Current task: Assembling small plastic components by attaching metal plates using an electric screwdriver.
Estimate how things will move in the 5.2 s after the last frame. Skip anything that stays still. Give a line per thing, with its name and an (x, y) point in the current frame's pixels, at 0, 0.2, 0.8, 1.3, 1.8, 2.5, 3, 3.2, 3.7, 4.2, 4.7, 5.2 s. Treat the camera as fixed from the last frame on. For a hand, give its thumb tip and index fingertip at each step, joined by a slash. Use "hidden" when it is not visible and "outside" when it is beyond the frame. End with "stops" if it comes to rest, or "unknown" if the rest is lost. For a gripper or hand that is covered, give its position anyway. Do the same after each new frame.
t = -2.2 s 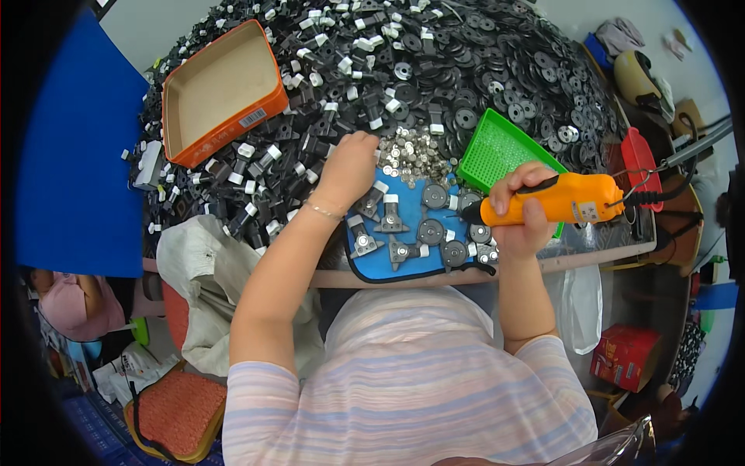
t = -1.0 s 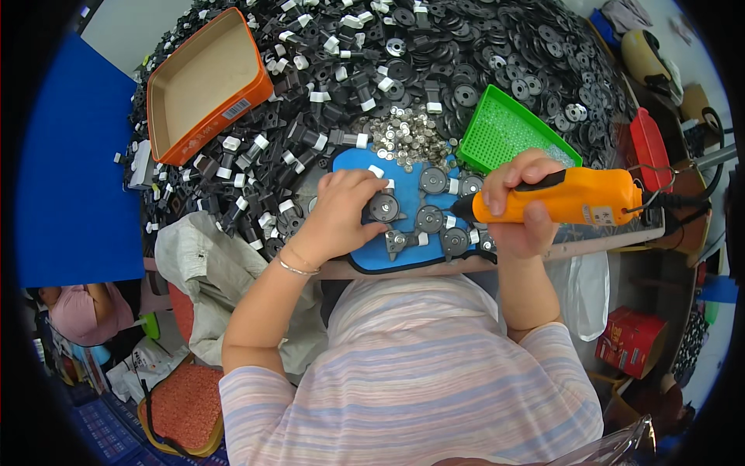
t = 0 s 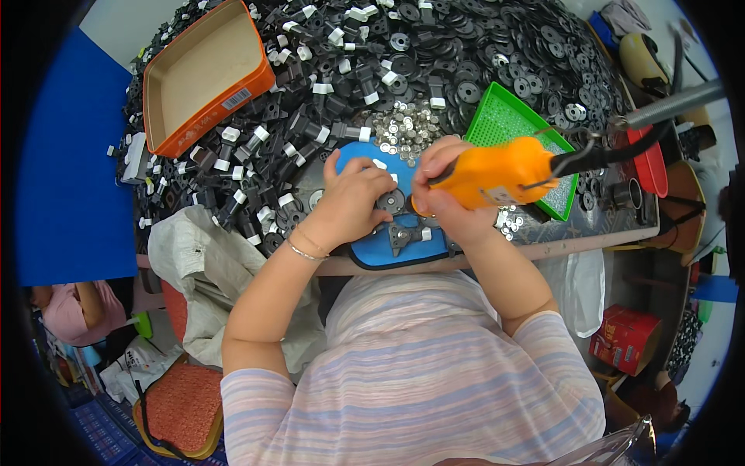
orange electric screwdriver: (489, 177) (478, 171) (552, 144) (593, 134) (588, 140) (609, 168) (609, 186) (585, 176) (551, 173) (539, 172) (536, 173) (515, 169)
black plastic disc: (391, 200) (390, 201) (392, 203) (409, 191) stops
black plastic bracket with white tip: (398, 210) (398, 210) (399, 211) (410, 200) stops
left hand: (383, 220)/(393, 189) (383, 216)/(394, 188) (384, 219)/(396, 190) (405, 213)/(398, 178) (381, 213)/(371, 177) (370, 114)/(371, 99) (370, 139)/(371, 138) (346, 193)/(356, 183) (369, 201)/(361, 167) (380, 204)/(351, 175) (370, 205)/(361, 175) (375, 203)/(358, 175)
right hand: (419, 199)/(429, 168) (403, 198)/(414, 170) (523, 185)/(500, 136) (576, 130)/(583, 101) (565, 125)/(573, 115) (598, 155)/(605, 138) (603, 185)/(600, 154) (577, 182)/(571, 145) (533, 183)/(527, 139) (520, 182)/(515, 141) (515, 188)/(506, 145) (485, 186)/(475, 142)

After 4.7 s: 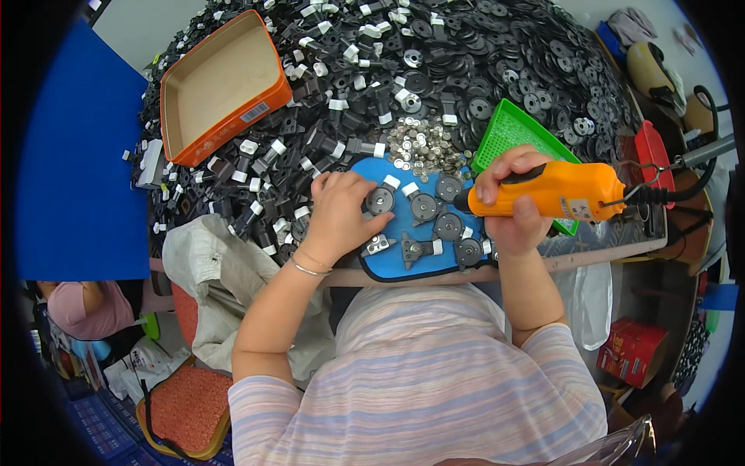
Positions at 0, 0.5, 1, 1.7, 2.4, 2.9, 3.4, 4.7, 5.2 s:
orange electric screwdriver: (542, 191) (522, 188) (493, 175) (476, 163) (478, 163) (454, 170) (431, 177) (586, 140) (583, 135)
black plastic disc: (381, 200) (380, 198) (381, 200) (378, 200) (381, 199) (380, 199) (376, 203) (393, 188) (393, 188)
black plastic bracket with white tip: (382, 203) (381, 200) (383, 202) (380, 202) (383, 201) (382, 202) hidden (394, 193) (394, 193)
black plastic bracket with white tip: (376, 243) (376, 243) (376, 243) (376, 243) (376, 243) (376, 243) (376, 243) (377, 241) (388, 227)
left hand: (384, 219)/(376, 189) (389, 216)/(372, 189) (392, 217)/(375, 189) (392, 218)/(374, 190) (390, 219)/(374, 186) (384, 219)/(382, 185) (382, 218)/(385, 192) (370, 267)/(369, 222) (381, 252)/(377, 214)
right hand: (522, 205)/(515, 164) (494, 205)/(485, 161) (459, 197)/(452, 150) (444, 182)/(439, 142) (445, 184)/(440, 142) (401, 195)/(403, 158) (369, 217)/(370, 185) (563, 126)/(572, 117) (562, 121)/(570, 113)

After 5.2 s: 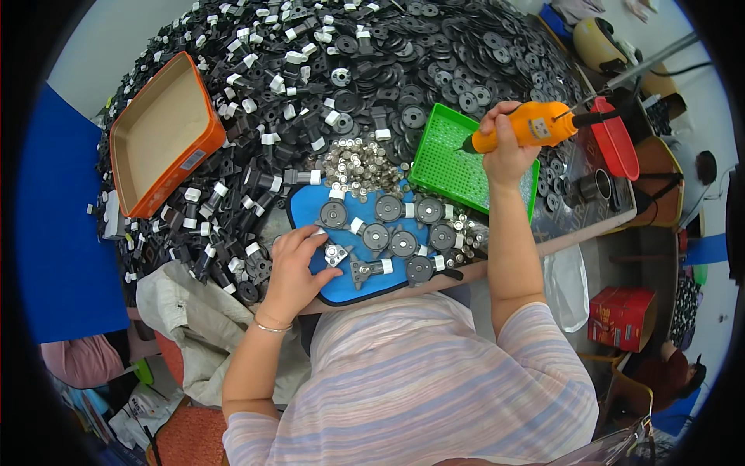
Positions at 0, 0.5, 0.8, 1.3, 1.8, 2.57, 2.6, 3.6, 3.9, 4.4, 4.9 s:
orange electric screwdriver: (523, 127) (554, 166) (563, 195) (518, 199) (415, 222) (408, 221) (407, 221) (381, 219) (377, 216) (506, 182) (501, 194)
black plastic disc: (413, 118) (413, 118) (388, 155) (337, 237) (336, 249) stops
black plastic disc: (247, 292) (247, 292) (247, 292) (247, 292) (247, 292) (247, 292) (247, 292) (247, 292) (247, 292) (257, 291) (269, 290)
left hand: (334, 275)/(324, 239) (392, 156)/(396, 136) (407, 120)/(419, 116) (342, 244)/(341, 215) (346, 262)/(335, 233) (351, 260)/(332, 232) (351, 260)/(332, 232) (353, 260)/(335, 235) (352, 258)/(334, 235) (313, 284)/(285, 262) (291, 296)/(263, 282)
right hand: (498, 117)/(507, 107) (542, 161)/(542, 138) (552, 194)/(551, 168) (516, 215)/(501, 174) (364, 251)/(361, 211) (356, 246)/(354, 221) (355, 246)/(353, 221) (326, 260)/(328, 237) (327, 265)/(324, 238) (513, 192)/(491, 155) (504, 209)/(482, 169)

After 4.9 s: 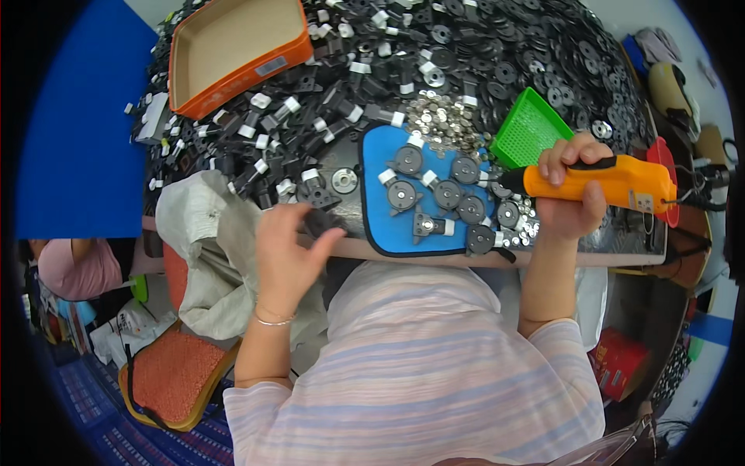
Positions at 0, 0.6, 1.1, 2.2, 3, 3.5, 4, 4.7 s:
orange electric screwdriver: (595, 182) (596, 197) (599, 199) (605, 161) (606, 132) (619, 143) (626, 156) (607, 128)
black plastic disc: (319, 223) (432, 226) stops
left hand: (339, 235)/(313, 213) (432, 251)/(423, 212) (428, 245)/(420, 212) stops
right hand: (595, 196)/(583, 154) (588, 213)/(579, 171) (592, 214)/(584, 172) (578, 142)/(594, 135) (584, 112)/(595, 107) (608, 127)/(612, 117) (616, 136)/(622, 126) (588, 109)/(598, 106)

